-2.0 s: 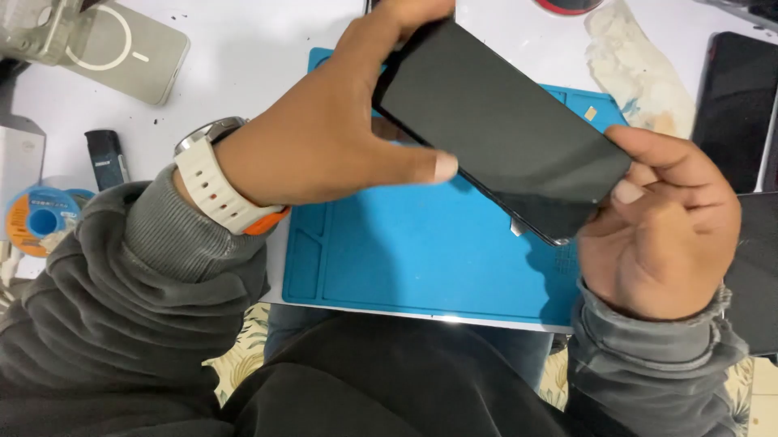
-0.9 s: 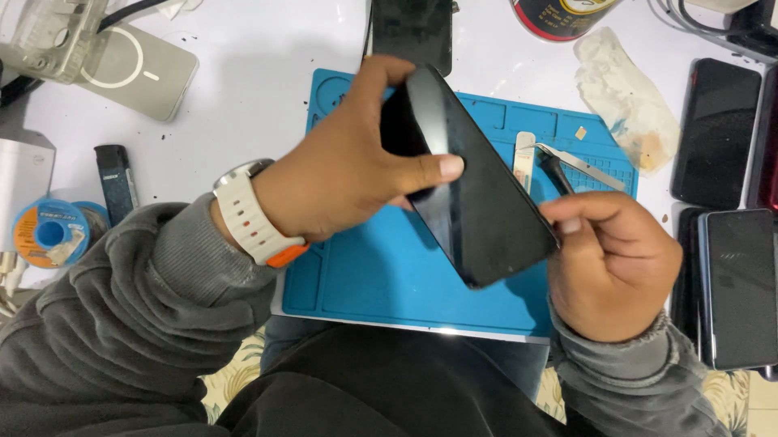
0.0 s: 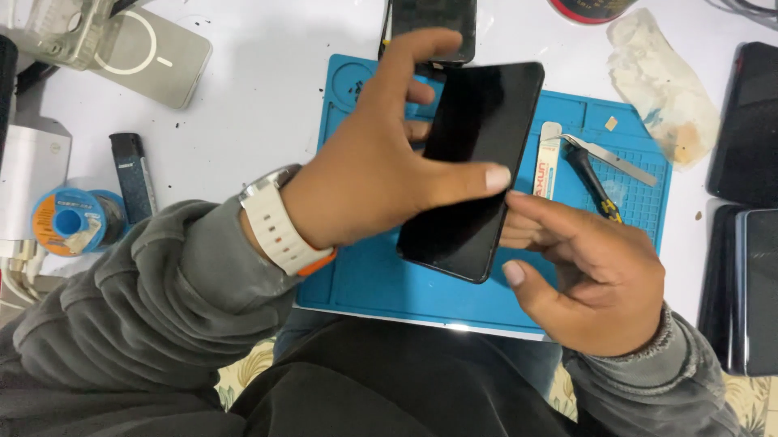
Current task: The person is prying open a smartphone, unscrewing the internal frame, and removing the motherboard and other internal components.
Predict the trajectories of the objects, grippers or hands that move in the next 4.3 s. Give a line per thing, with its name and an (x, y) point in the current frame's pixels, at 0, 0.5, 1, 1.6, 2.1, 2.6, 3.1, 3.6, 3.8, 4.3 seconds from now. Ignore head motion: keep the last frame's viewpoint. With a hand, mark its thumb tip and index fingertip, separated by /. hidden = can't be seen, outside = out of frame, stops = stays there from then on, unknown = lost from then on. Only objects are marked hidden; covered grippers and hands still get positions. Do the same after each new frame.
black smartphone body: (472, 172) (492, 165) (496, 147) (485, 137) (487, 126) (498, 126) (512, 139) (531, 167) (531, 169) (523, 165)
left hand: (497, 179)/(458, 48) (518, 233)/(475, 48) (518, 226)/(482, 40) (502, 212)/(472, 32) (492, 198)/(471, 31) (494, 205)/(481, 36) (492, 215)/(494, 53) (493, 250)/(527, 67) (494, 248)/(522, 64) (528, 249)/(491, 50)
right hand: (510, 259)/(523, 194) (496, 271)/(525, 209) (492, 273)/(518, 205) (491, 266)/(518, 187) (493, 262)/(537, 158) (508, 268)/(496, 155) (501, 256)/(517, 155) (514, 246)/(515, 188) (521, 253)/(513, 177) (513, 262)/(510, 171)

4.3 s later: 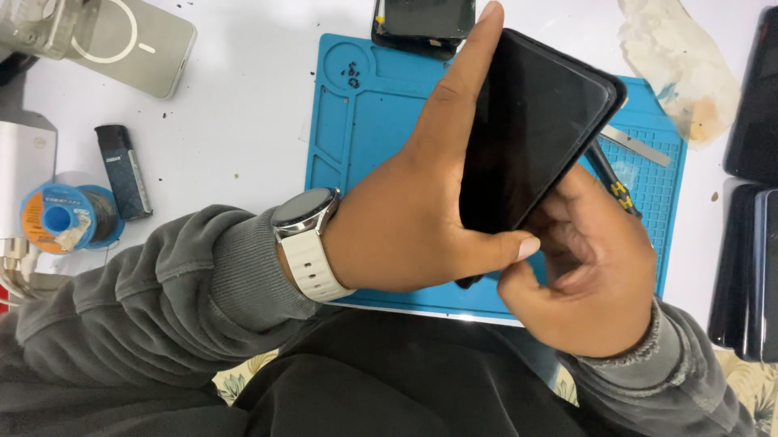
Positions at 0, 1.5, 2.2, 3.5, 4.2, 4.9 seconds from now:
black smartphone body: (528, 146) (406, 92) (317, 27) (495, 133) (574, 160) (514, 212)
black phone back cover: (541, 155) (603, 102) (423, 227) (428, 213) stops
left hand: (534, 237)/(490, 17) (380, 50)/(450, 9) outside (497, 150)/(511, 112) (474, 113)/(441, 135) (424, 100)/(414, 124)
right hand: (518, 251)/(513, 153) (586, 177)/(628, 109) (394, 187)/(408, 214) (503, 205)/(506, 87) (632, 74)/(649, 52) (508, 126)/(519, 100)

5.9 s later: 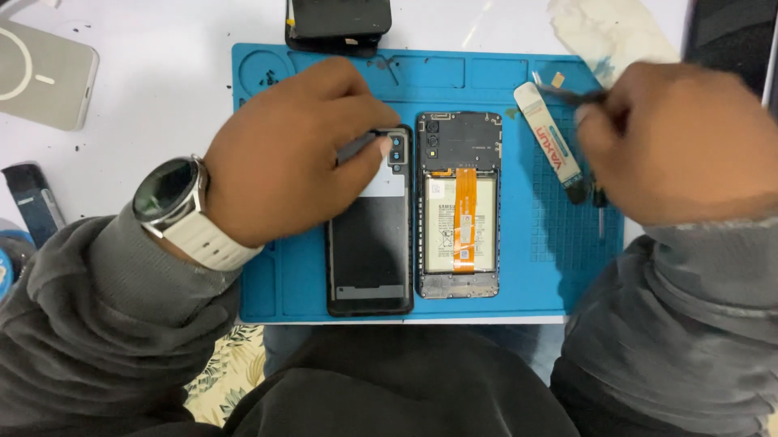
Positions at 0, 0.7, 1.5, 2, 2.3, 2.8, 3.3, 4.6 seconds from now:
black and yellow screwdriver: (593, 100) (497, 119) (490, 126) (473, 152) (465, 156) (469, 153) (464, 156) (479, 113)
left hand: (383, 143)/(396, 118) (387, 162)/(417, 140) (378, 157)/(410, 104) (372, 161)/(361, 164) (385, 178)/(361, 167) (386, 178)/(365, 161) (384, 173)/(369, 156) (383, 174)/(368, 155)
right hand: (587, 106)/(619, 126) (484, 135)/(536, 24) (478, 130)/(517, 32) (466, 186)/(489, 89) (448, 170)/(462, 110) (457, 158)/(472, 112) (471, 156)/(461, 91) (477, 123)/outside

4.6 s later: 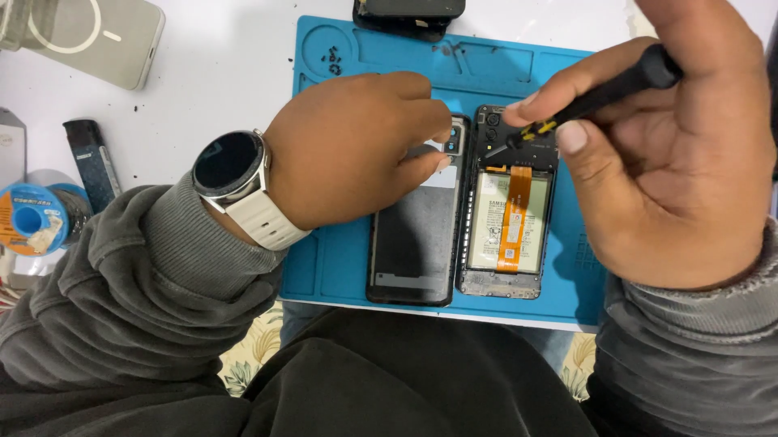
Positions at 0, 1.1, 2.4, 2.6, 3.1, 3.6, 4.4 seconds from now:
black and yellow screwdriver: (579, 107) (487, 142) (473, 146) (473, 147) (471, 146) (488, 145) (478, 142)
left hand: (435, 165)/(423, 144) (435, 163)/(420, 144) (407, 129)/(408, 125) (403, 125)/(406, 123) (405, 127)/(406, 120) stops
right hand: (565, 118)/outside (492, 154)/(474, 83) (488, 167)/(478, 73) (489, 166)/(474, 76) (496, 158)/(479, 74) (490, 174)/(495, 62) (489, 167)/(491, 63)

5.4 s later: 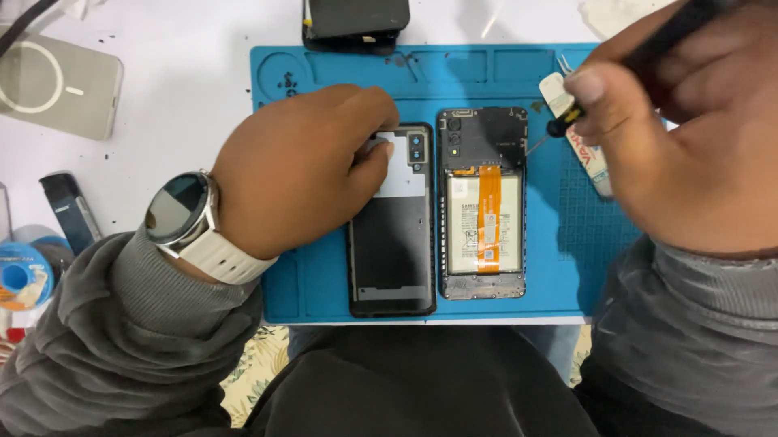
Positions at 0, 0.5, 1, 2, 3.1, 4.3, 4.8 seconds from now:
black and yellow screwdriver: (626, 67) (595, 88) (570, 144) (574, 121) (583, 108) (524, 125) (497, 131)
right hand: (571, 61)/(583, 114) (551, 92)/(590, 31) (550, 163)/(540, 90) (568, 140)/(571, 21) (567, 114)/outside (527, 169)/(503, 48) (502, 164)/(489, 50)

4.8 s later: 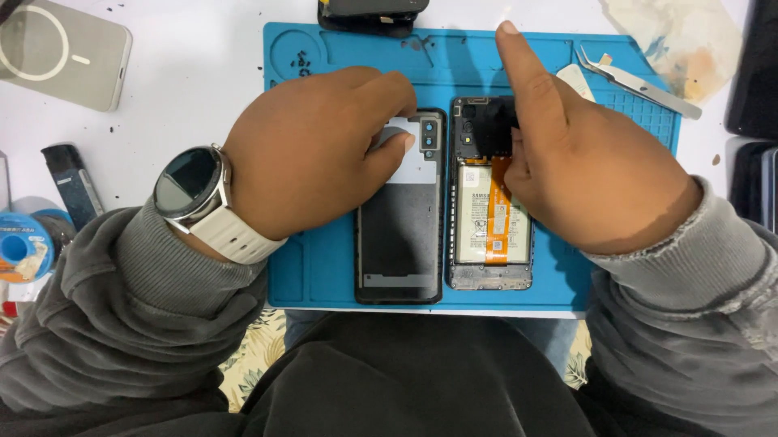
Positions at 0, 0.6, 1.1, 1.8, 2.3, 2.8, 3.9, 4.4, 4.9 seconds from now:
black and yellow screwdriver: (513, 119) (461, 173) (647, 89) (622, 108) (615, 121) (615, 128) (612, 141) (644, 134) (638, 127)
left hand: (403, 137)/(401, 117) (405, 135)/(383, 122) (401, 134)/(397, 119) stops
right hand: (515, 153)/(511, 33) (458, 188)/(457, 80) (621, 76)/(583, 91) (572, 131)/(615, 30) (603, 138)/(605, 48) (607, 148)/(586, 70) (584, 174)/(620, 82) (590, 144)/(628, 85) (608, 136)/(632, 68)

